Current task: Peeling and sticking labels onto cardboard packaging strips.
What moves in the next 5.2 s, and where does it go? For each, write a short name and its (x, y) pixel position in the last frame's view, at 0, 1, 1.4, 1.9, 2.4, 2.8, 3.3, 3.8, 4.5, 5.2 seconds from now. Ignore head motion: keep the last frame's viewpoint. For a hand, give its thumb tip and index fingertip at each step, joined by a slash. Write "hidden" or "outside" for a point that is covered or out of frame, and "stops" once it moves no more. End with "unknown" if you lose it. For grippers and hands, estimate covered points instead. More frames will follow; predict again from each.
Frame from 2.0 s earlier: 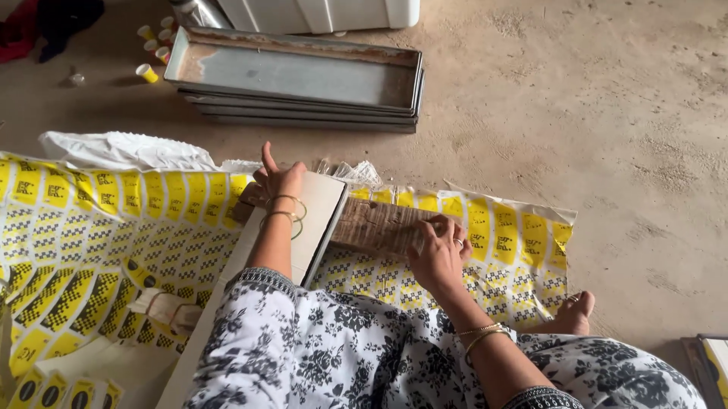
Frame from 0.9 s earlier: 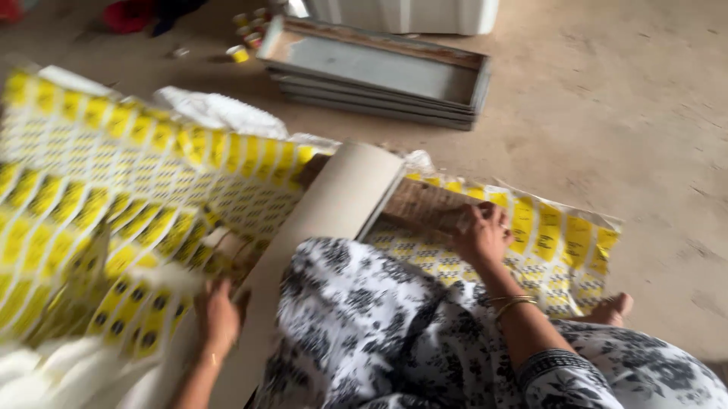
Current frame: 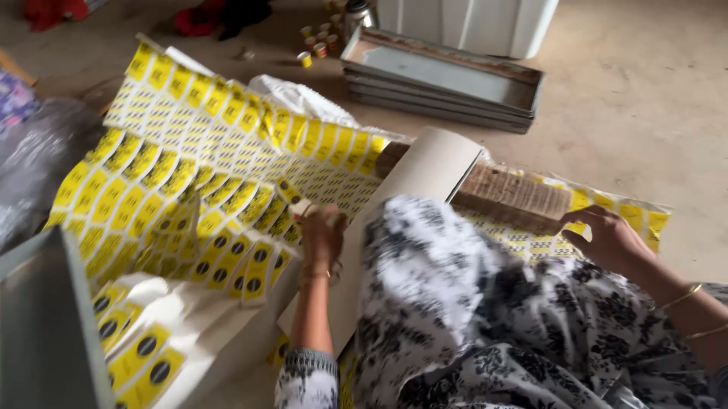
wooden block: (483, 187) (479, 163) (509, 159) (569, 164) (590, 163) stops
metal tray packed with white strips: (381, 222) (405, 196) (418, 197) (411, 199) (402, 202) (403, 213) (410, 213) (448, 199) (466, 181) (467, 144)
left hand: (347, 214)/(341, 208) (396, 141)/(385, 156) (426, 149)/(400, 148) (420, 159)/(400, 166) (292, 250)/(281, 253) (312, 318)/(301, 329) (308, 265)/(306, 283) (345, 193)/(340, 202) (350, 110)/(333, 112) (345, 289)/(346, 273)
right hand: (563, 232)/(563, 218) (478, 189)/(502, 151) (495, 181)/(539, 161) (567, 182)/(602, 160) (495, 155)/(505, 136) (470, 155)/(489, 161) (488, 163)/(510, 163) (557, 184)/(579, 198) (581, 185)/(606, 197) unknown

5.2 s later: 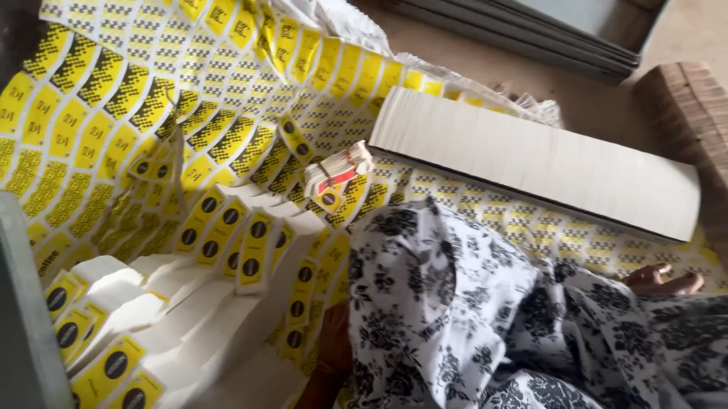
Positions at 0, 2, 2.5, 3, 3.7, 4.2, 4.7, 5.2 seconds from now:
metal tray packed with white strips: (535, 165) (535, 165) (535, 165) (535, 165) (535, 165) (511, 173) (516, 175) (521, 175)

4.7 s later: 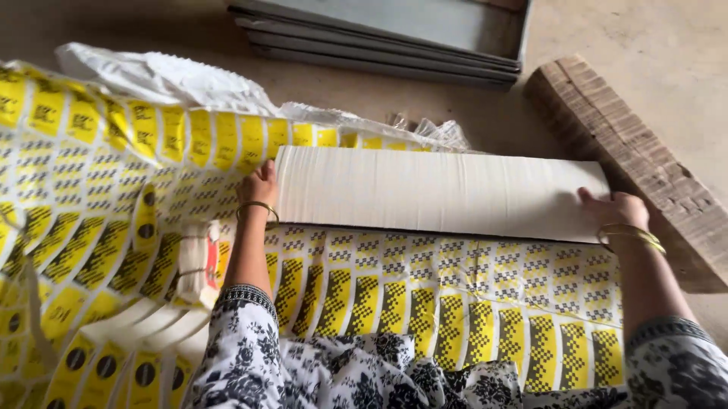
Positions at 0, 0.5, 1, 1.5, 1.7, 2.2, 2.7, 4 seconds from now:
metal tray packed with white strips: (441, 194) (445, 196) (438, 230) (447, 236) (430, 226) (381, 218) (377, 220) (433, 218)
left hand: (272, 163)/(268, 175) (270, 179)/(255, 175) (280, 207)/(275, 209) (313, 202)/(300, 179) (303, 193)/(290, 174) (374, 188)/(354, 169) (495, 208)/(475, 180) (190, 321)/(155, 318)
right hand: (576, 192)/(599, 212) (603, 203)/(619, 205) (574, 236)/(587, 247) (594, 218)/(599, 229) (595, 224)/(585, 227) (558, 218)/(553, 217) (557, 220)/(551, 221) (557, 248)/(566, 243)

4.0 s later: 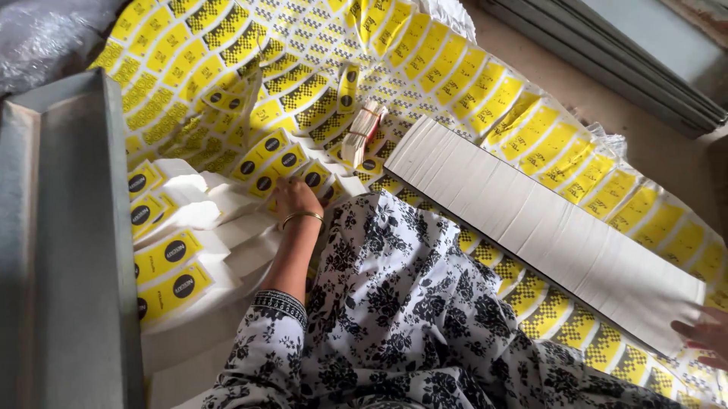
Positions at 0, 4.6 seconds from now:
small bunch of yellow printed strips: (315, 180) (394, 206)
left hand: (318, 201)/(296, 185) (390, 208)/(401, 199)

